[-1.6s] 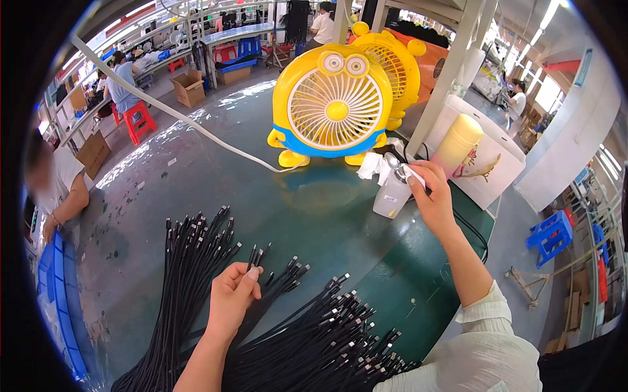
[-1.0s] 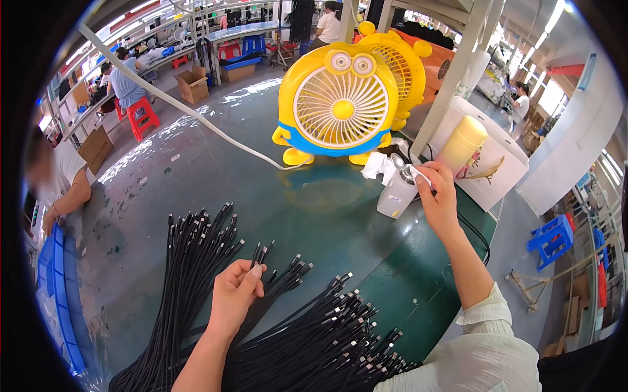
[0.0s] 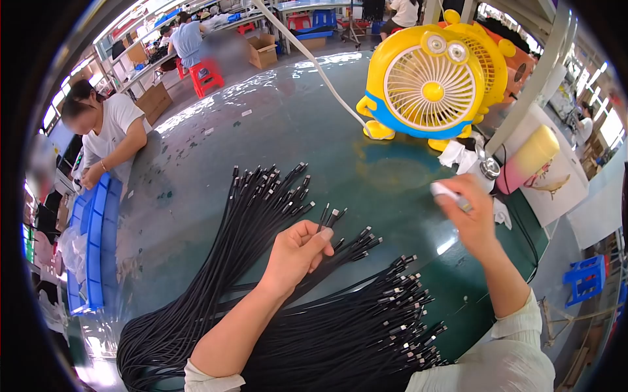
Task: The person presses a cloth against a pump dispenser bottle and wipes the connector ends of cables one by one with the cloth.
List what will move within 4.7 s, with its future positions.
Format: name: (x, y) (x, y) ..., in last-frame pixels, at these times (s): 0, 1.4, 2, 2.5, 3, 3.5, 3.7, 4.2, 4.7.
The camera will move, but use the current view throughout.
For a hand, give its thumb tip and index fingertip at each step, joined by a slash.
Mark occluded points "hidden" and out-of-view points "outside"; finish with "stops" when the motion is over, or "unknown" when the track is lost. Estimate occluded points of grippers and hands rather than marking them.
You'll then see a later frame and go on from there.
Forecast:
white cloth: (446, 193) (356, 212) (354, 232) (351, 233) (359, 235) (360, 215) (360, 202) (336, 232) (338, 234)
small bunch of black cables: (325, 221) (321, 218) (334, 231) (336, 231) (342, 232) (344, 229) (350, 246) hidden hidden
medium bunch of black cables: hidden hidden hidden hidden hidden hidden hidden (279, 210) (295, 208)
left hand: (328, 231)/(327, 237) (322, 223)/(335, 236) (335, 236)/(338, 243) (332, 241)/(331, 233) (333, 234)/(345, 254) (339, 235)/(337, 242) (333, 247)/(329, 244) (275, 237)/(262, 214) (278, 234)/(269, 219)
right hand: (440, 201)/(440, 187) (352, 202)/(353, 202) (350, 222)/(349, 215) (342, 228)/(343, 221) (348, 212)/(351, 222) (350, 208)/(350, 214) (355, 191)/(352, 199) (340, 226)/(334, 226) (340, 228)/(335, 229)

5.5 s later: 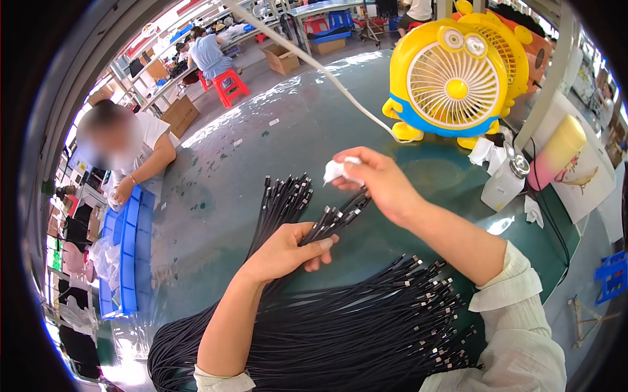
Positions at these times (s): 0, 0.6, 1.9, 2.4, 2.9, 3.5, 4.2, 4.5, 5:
white cloth: (338, 171) (342, 215) (357, 234) (368, 225) (349, 246) (364, 235) (351, 245) (352, 250) (358, 229)
medium bunch of black cables: (329, 222) (294, 216) (335, 239) (308, 232) (332, 246) (299, 228) (328, 243) (320, 245) (321, 244)
left hand: (332, 241)/(333, 243) (312, 219)/(315, 225) (347, 246)/(342, 253) (327, 231)/(338, 237) (348, 252)/(344, 255) (317, 224)/(329, 228) (342, 253)/(338, 255) (336, 250)/(339, 258) (338, 245)/(342, 248)
right hand: (346, 161)/(335, 160) (342, 207)/(338, 196) (353, 225)/(352, 213) (360, 207)/(365, 218) (348, 240)/(348, 230) (353, 221)/(358, 226) (346, 241)/(346, 236) (346, 239)/(349, 242) (354, 219)/(352, 210)

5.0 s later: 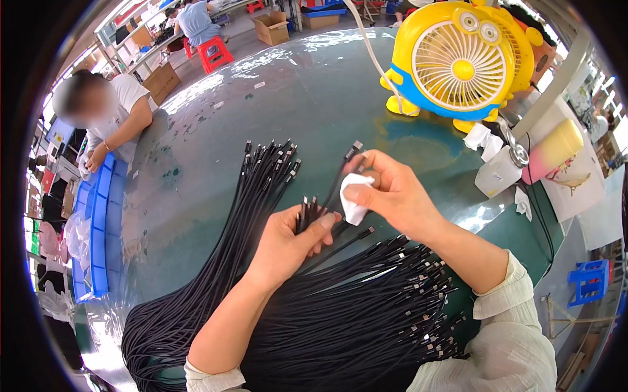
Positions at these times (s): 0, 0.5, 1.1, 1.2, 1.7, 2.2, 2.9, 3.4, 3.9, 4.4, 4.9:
white cloth: (354, 199) (354, 206) (370, 188) (367, 196) (360, 221) (384, 164) (385, 184) (383, 169) (318, 232) (320, 234) (336, 240)
medium bunch of black cables: (309, 215) (297, 214) (310, 215) (320, 219) (305, 221) (301, 211) (286, 206) (301, 217) (292, 219) (293, 223) (303, 230)
left hand: (329, 217)/(332, 221) (318, 207)/(327, 231) (334, 214)/(336, 221) (342, 221)/(339, 225) (326, 220)/(337, 240) (323, 205)/(330, 211) (311, 193)/(323, 203) (316, 232)/(315, 229) (298, 228)/(313, 241) (295, 231)/(311, 249) (321, 243)/(315, 241)
right hand: (351, 187)/(348, 178) (348, 202)/(342, 192) (362, 176)/(357, 161) (357, 186)/(355, 170) (352, 209)/(352, 209) (379, 156)/(373, 147) (374, 164)/(372, 181) (381, 161)/(389, 166) (311, 232)/(311, 213) (318, 224)/(318, 225) (326, 229)/(329, 226)

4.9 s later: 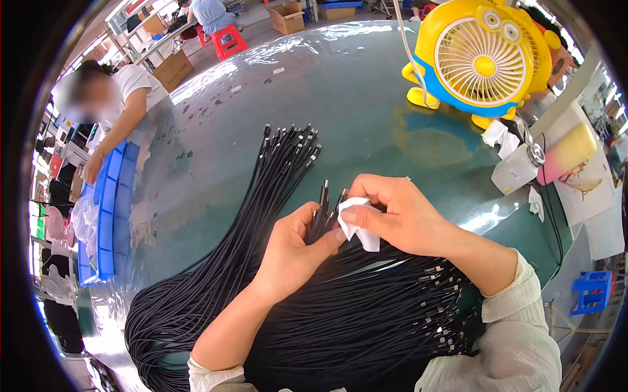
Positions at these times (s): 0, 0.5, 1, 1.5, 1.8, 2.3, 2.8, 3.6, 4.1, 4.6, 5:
white cloth: (359, 225) (370, 213) (367, 200) (377, 205) (370, 189) (359, 223) (365, 214) (348, 217) (355, 215) (375, 190) (345, 234)
medium bunch of black cables: (325, 214) (328, 207) (306, 204) (306, 201) (320, 197) (332, 214) (312, 196) (323, 213) (322, 216) (302, 210) (330, 220)
left hand: (343, 228)/(337, 225) (337, 219)/(344, 227) (327, 210)/(320, 215) (324, 209)/(324, 208) (316, 205)/(322, 214) (338, 227)/(330, 220) (314, 201)/(327, 210) (336, 222)/(333, 225) (336, 222)/(334, 228) (308, 219)/(302, 224) (334, 232)/(335, 239)
right hand: (349, 213)/(352, 211) (359, 206)/(354, 191) (362, 182)/(355, 189) (359, 186)/(367, 198) (363, 173)/(363, 180) (350, 207)/(355, 210) (354, 200)/(353, 199) (346, 205)/(345, 197) (351, 199)/(350, 203) (372, 179)/(371, 181) (339, 219)/(340, 219)

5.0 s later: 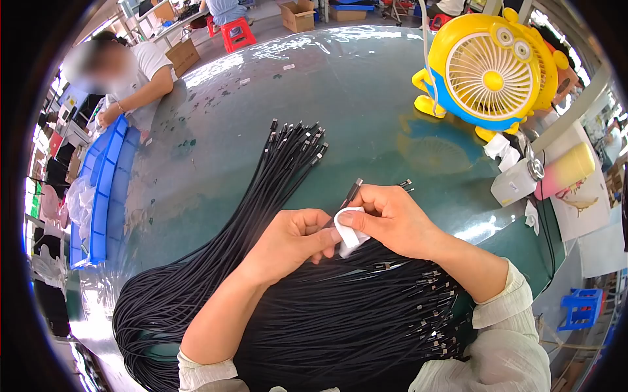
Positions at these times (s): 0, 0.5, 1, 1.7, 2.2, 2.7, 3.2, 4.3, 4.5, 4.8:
white cloth: (349, 232) (348, 234) (364, 210) (365, 223) (408, 164) (427, 160) (406, 161) (359, 195) (361, 196) (373, 115)
thick bunch of black cables: (289, 154) (289, 154) (289, 154) (289, 154) (289, 154) (301, 155) (306, 141) (308, 147) (316, 149) (336, 162)
left hand: (339, 229)/(339, 238) (337, 228)/(331, 230) (342, 223)/(347, 237) (342, 236)/(339, 236) (286, 193)/(272, 167) (288, 182)/(275, 169) (291, 156)/(281, 154) (315, 168)/(308, 179) (323, 170)/(316, 182) (340, 187)/(330, 193)
right hand: (345, 218)/(345, 218) (344, 222)/(347, 221) (362, 195)/(358, 195) (360, 210)/(361, 214) (413, 149)/(404, 147) (433, 145)/(422, 142) (415, 148)/(406, 138) (363, 188)/(363, 183) (364, 190)/(363, 184) (395, 101)/(384, 99)

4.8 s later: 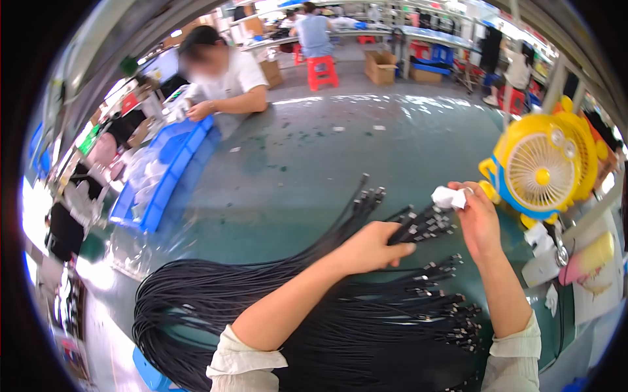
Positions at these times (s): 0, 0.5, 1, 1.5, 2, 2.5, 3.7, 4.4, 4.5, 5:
white cloth: (449, 198) (422, 218) (407, 271) (405, 318) (409, 324) (364, 213) (434, 271) (437, 274) (445, 277) (431, 266)
thick bunch of black cables: (417, 228) (423, 242) (398, 214) (407, 255) (412, 271) (412, 262) (423, 243) (410, 240) (408, 237) (402, 242)
left hand: (414, 248)/(404, 250) (420, 257)/(413, 252) (407, 229)/(400, 236) (412, 271)/(406, 272) (416, 286)/(410, 286) (418, 282)/(410, 282) (418, 260)/(413, 273) (412, 255)/(410, 258) (411, 252)/(409, 257) (420, 264)/(414, 273)
right hand: (467, 190)/(460, 187) (428, 208)/(422, 207) (406, 272)/(403, 267) (401, 323)/(399, 316) (408, 327)/(407, 320) (367, 208)/(366, 206) (432, 258)/(430, 260) (434, 261)/(428, 264) (441, 260)/(434, 260) (440, 256)/(440, 251)

